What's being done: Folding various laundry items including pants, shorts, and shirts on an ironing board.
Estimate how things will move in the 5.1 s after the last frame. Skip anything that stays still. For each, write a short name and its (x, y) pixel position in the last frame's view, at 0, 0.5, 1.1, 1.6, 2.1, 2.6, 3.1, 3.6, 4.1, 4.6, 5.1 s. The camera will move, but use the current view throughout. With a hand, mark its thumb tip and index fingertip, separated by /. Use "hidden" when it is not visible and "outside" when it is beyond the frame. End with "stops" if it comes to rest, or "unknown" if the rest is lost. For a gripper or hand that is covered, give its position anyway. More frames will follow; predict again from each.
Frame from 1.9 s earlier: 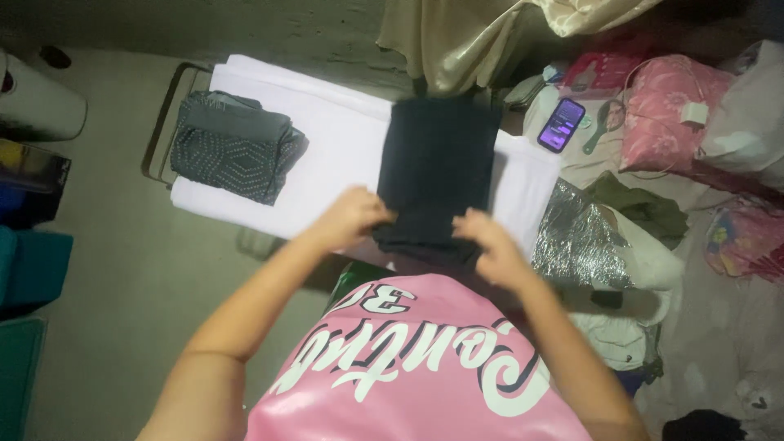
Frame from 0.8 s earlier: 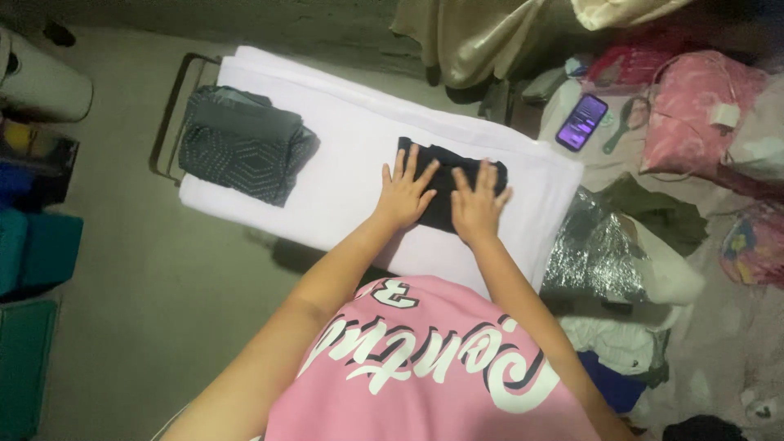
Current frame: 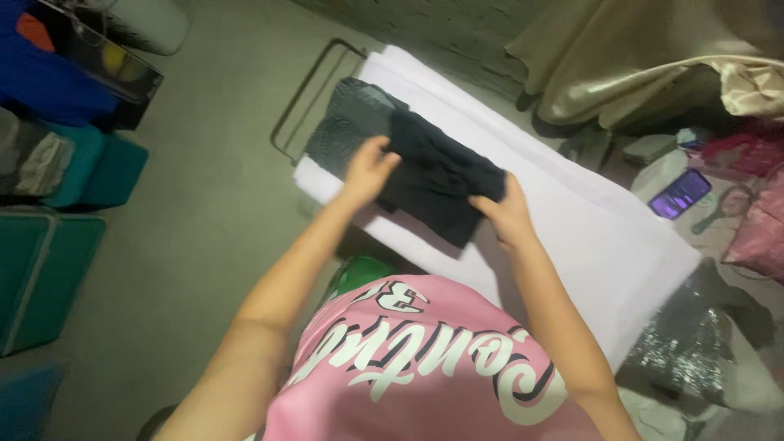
black garment: (441, 175) (382, 152) (350, 161) stops
white ribbed top: (668, 416) (668, 416) (668, 416) (668, 416) outside outside outside (508, 403) (513, 373) (557, 308) (593, 283)
left hand: (396, 157)/(386, 138) (357, 155)/(363, 121) (452, 309)/(475, 293) (514, 414)/(555, 413) (506, 418)/(530, 412) (514, 427)/(519, 415) outside outside/(507, 411) (426, 339)/(436, 317) (476, 286)/(504, 237) (512, 271)/(540, 244)
right hand: (472, 201)/(484, 175) (406, 192)/(442, 166) (477, 383)/(504, 380) outside (537, 424)/(555, 431) outside outside (766, 393)/(751, 390) (445, 355)/(489, 352) (685, 360)/(719, 366) (543, 281)/(557, 261)

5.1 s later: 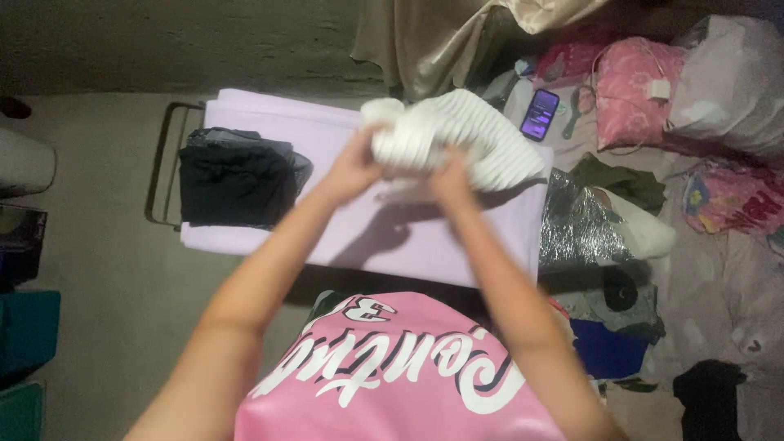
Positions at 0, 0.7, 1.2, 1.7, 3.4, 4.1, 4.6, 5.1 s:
white ribbed top: (447, 141) (461, 40) (402, 103) (372, 201) (446, 42) (389, 193) (399, 192) (411, 186)
left hand: (380, 168)/(388, 132) outside (257, 130)/(234, 84) (290, 247)/(301, 235) (211, 3)/outside (292, 162)/(287, 148) (309, 120)/(296, 110) (252, 129)/(253, 110)
right hand: (424, 169)/(426, 147) (586, 7)/outside (631, 144)/(630, 129) (430, 266)/(438, 240) (720, 58)/(725, 35) (515, 190)/(521, 176) (499, 151)/(504, 146) (606, 195)/(610, 173)

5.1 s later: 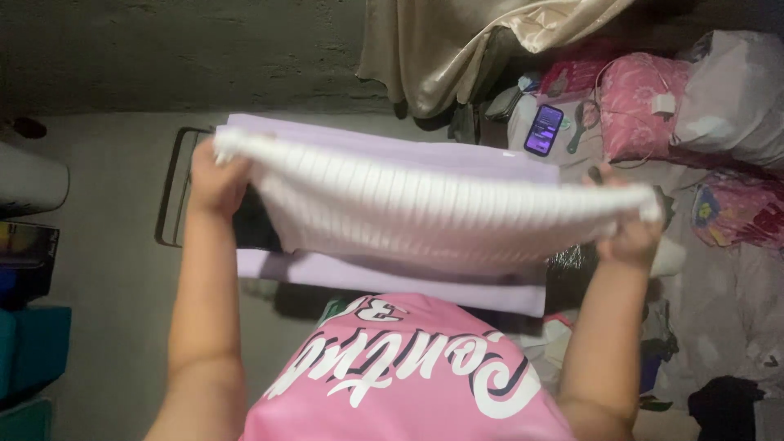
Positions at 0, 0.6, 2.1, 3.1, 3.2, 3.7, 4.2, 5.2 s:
white ribbed top: (429, 208) (426, 201) (403, 188) (428, 209) (421, 213) (398, 187) (357, 191) (169, 155)
left hand: (255, 152)/(255, 132) (271, 231)/(271, 209) (354, 184)/(354, 160) (299, 178)/(314, 157) (307, 172)/(316, 152) (342, 200)/(347, 184) (323, 200)/(313, 188) (166, 176)/(154, 133)
right hand: (625, 205)/(627, 182) (598, 268)/(593, 256) (454, 188)/(459, 167) (558, 193)/(564, 176) (537, 204)/(546, 189) (471, 182)/(475, 164) (394, 190)/(403, 166) (292, 174)/(285, 137)

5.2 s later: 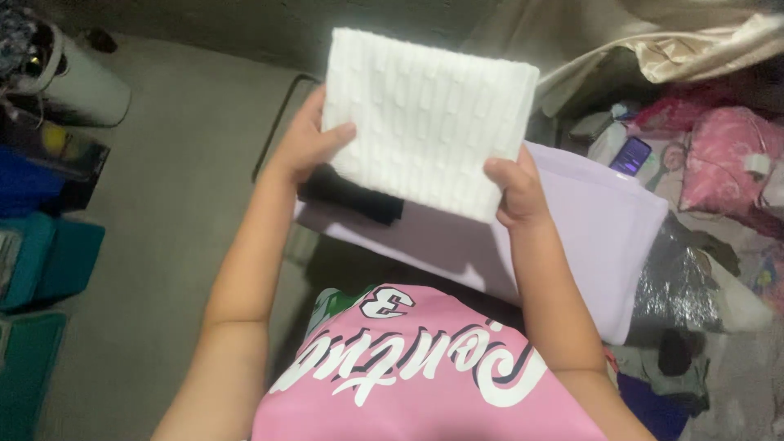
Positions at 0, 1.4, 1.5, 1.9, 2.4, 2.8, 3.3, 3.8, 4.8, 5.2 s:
white ribbed top: (426, 123) outside outside outside stops
green floral top: (671, 360) (671, 360) (671, 360) (671, 360) (671, 360) (623, 360) (683, 398) outside (568, 316) (548, 319)
left hand: (354, 131)/(348, 83) (560, 436)/(565, 423) (559, 433)/(571, 420) (545, 386)/(556, 376) (537, 339)/(541, 336) (549, 340)/(555, 337) (621, 385)/(633, 386) (617, 355)/(614, 354) (491, 344)/(511, 341) (459, 381)/(465, 369)
right hand: (491, 168)/(480, 125) outside outside outside (576, 425)/(596, 426) (561, 381)/(570, 377) (646, 411)/(643, 394) outside (610, 338)/(604, 311) (605, 354)/(599, 331)

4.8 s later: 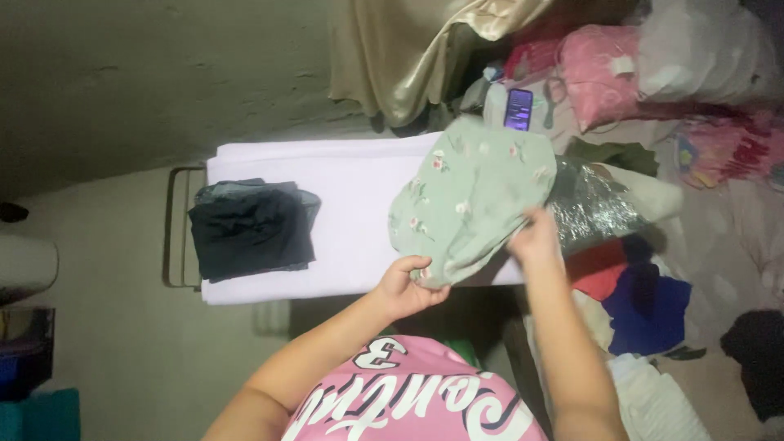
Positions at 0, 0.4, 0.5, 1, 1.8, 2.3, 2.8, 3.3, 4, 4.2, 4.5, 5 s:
green floral top: (475, 202) (465, 213) (470, 224) (465, 230) (417, 45) (400, 181) (399, 177) (432, 87) (390, 230) (387, 218) (387, 211) (388, 205)
left hand: (420, 256)/(441, 248) (413, 306)/(422, 298) (408, 300)/(411, 298) (420, 192)/(406, 180) (212, 64)/(218, 63) (318, 216)/(313, 211) (305, 182)/(290, 190) (250, 78)/(243, 57) (279, 217)/(276, 206) (292, 190)/(284, 180) (360, 215)/(354, 191) (296, 262)/(298, 231)
right hand: (526, 207)/(514, 190) (538, 228)/(527, 213) (556, 236)/(543, 218) (541, 253)/(525, 242) (583, 29)/(574, 16) (495, 220)/(490, 218) (509, 186)/(512, 175) (605, 90)/(605, 77) (497, 206)/(498, 195) (475, 191)/(482, 171) (404, 210)/(400, 187) (473, 253)/(465, 231)

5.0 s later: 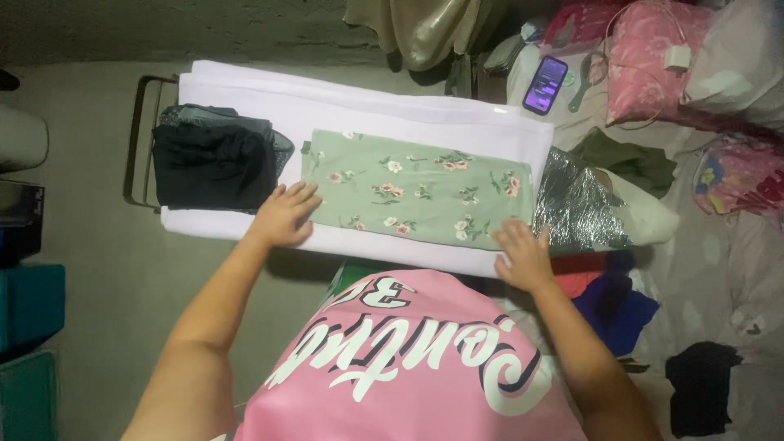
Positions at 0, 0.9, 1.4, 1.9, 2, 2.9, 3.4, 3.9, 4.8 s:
green floral top: (419, 190) (430, 223) (386, 208) (326, 191) (289, 168) (377, 287) (492, 436) outside outside
left hand: (312, 228)/(319, 196) (323, 189)/(319, 181) (332, 184)/(342, 193) (292, 177)/(288, 160) (249, 158)/(243, 139) (348, 266)/(371, 218) (482, 397)/(515, 387) (566, 402)/(585, 393) (515, 301)/(518, 299)
right hand: (497, 256)/(494, 231) (524, 226)/(528, 215) (413, 186)/(415, 156) (364, 210)/(365, 186) (336, 191)/(343, 158) (415, 308)/(412, 293) outside outside (521, 382)/(534, 374)

